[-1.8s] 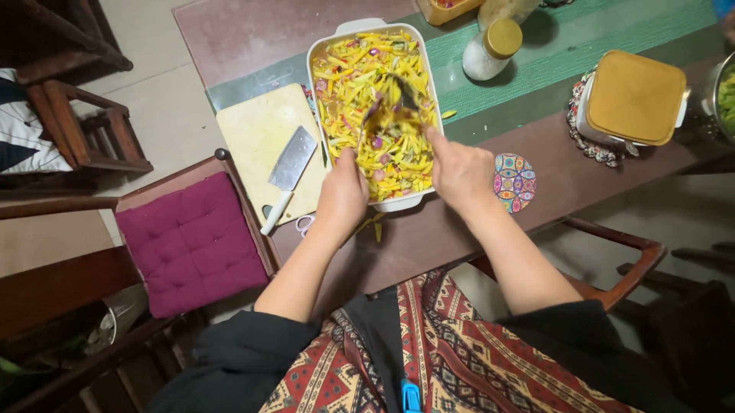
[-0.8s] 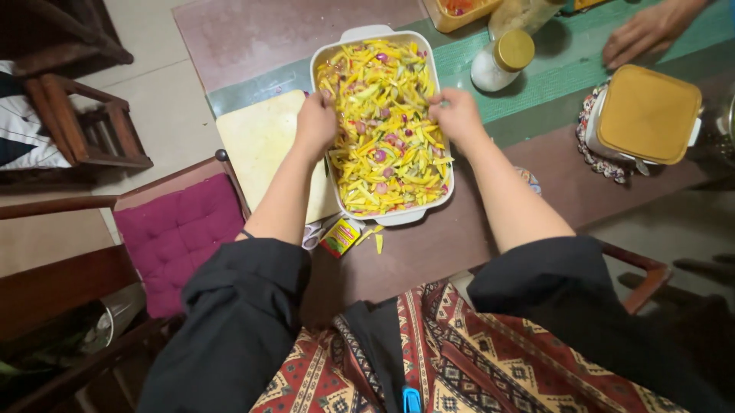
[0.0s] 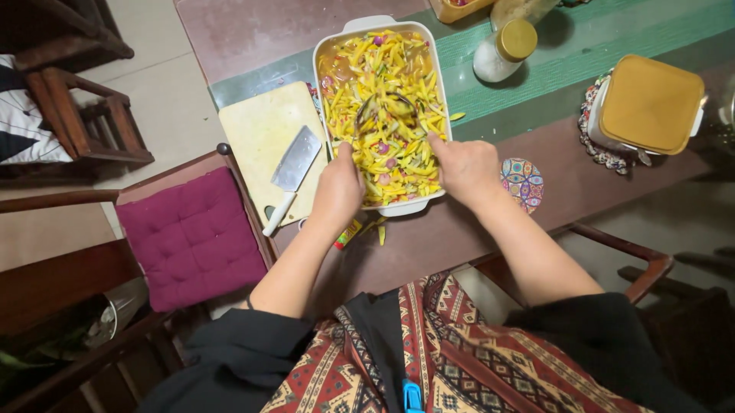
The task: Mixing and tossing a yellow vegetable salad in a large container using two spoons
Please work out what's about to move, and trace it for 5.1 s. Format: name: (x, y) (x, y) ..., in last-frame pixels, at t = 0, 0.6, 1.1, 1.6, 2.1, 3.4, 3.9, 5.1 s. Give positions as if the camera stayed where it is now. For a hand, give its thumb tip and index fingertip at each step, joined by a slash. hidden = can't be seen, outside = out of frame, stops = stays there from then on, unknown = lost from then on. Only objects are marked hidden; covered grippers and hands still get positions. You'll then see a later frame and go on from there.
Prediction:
metal spoon: (358, 124) (352, 123) (347, 122) (338, 141) (348, 191) (334, 125) (345, 146) (336, 111)
metal spoon: (413, 117) (429, 123) (434, 118) (448, 126) (438, 175) (443, 124) (436, 139) (433, 99)
left hand: (355, 168)/(355, 159) (333, 134)/(334, 132) (345, 137)/(346, 132) (338, 206)/(333, 182) (347, 199)/(347, 199) (340, 161)/(339, 153) (340, 157)/(343, 152) (336, 164)/(333, 143)
right hand: (446, 156)/(429, 137) (433, 137)/(432, 129) (445, 137)/(441, 124) (472, 170)/(464, 152) (441, 184)/(439, 173) (447, 141)/(447, 137) (441, 149)/(439, 136) (465, 132)/(460, 122)

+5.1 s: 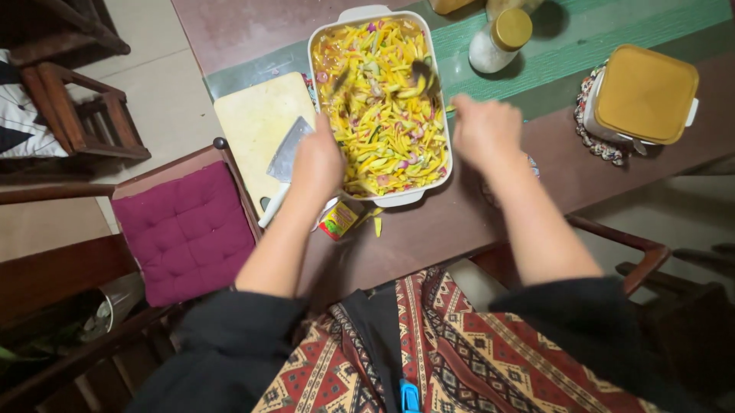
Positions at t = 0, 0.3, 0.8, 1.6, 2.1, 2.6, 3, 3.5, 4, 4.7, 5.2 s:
metal spoon: (332, 95) (319, 63) (331, 92) (350, 107) (331, 140) (341, 152) (340, 150) (355, 136) (348, 157) (343, 157) (332, 176)
metal spoon: (430, 85) (426, 48) (425, 83) (406, 115) (437, 136) (430, 143) (427, 128) (411, 130) (433, 139) (415, 154) (464, 162)
left hand: (333, 149)/(329, 129) (317, 99)/(318, 85) (326, 101)/(330, 100) (344, 159)/(343, 147) (333, 181)/(329, 171) (331, 168)/(335, 163) (334, 173)/(338, 169) (348, 173)/(349, 168) (334, 192)/(337, 186) (336, 202)/(336, 189) (325, 228)/(323, 219)
right hand: (461, 118)/(456, 108) (457, 80)/(447, 72) (439, 101)/(434, 90) (426, 143)/(419, 133) (446, 149)/(444, 146) (441, 158)/(438, 146) (445, 161)/(441, 150) (438, 173)/(433, 159) (450, 175)/(448, 162) (434, 191)/(432, 187) (487, 188)/(486, 189)

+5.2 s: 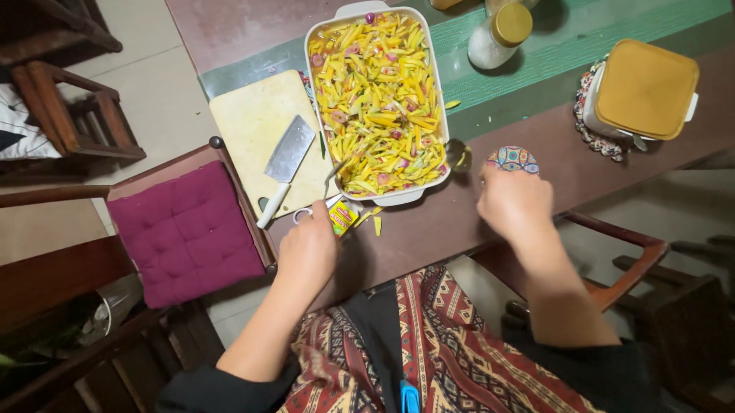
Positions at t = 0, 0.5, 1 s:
metal spoon: (331, 178) (361, 194) (357, 148)
metal spoon: (464, 162) (424, 182) (432, 150)
left hand: (324, 231)/(322, 221) (354, 197)/(354, 195) (352, 188)/(354, 180)
right hand: (488, 189)/(487, 189) (428, 185)/(430, 175) (439, 168)/(437, 156)

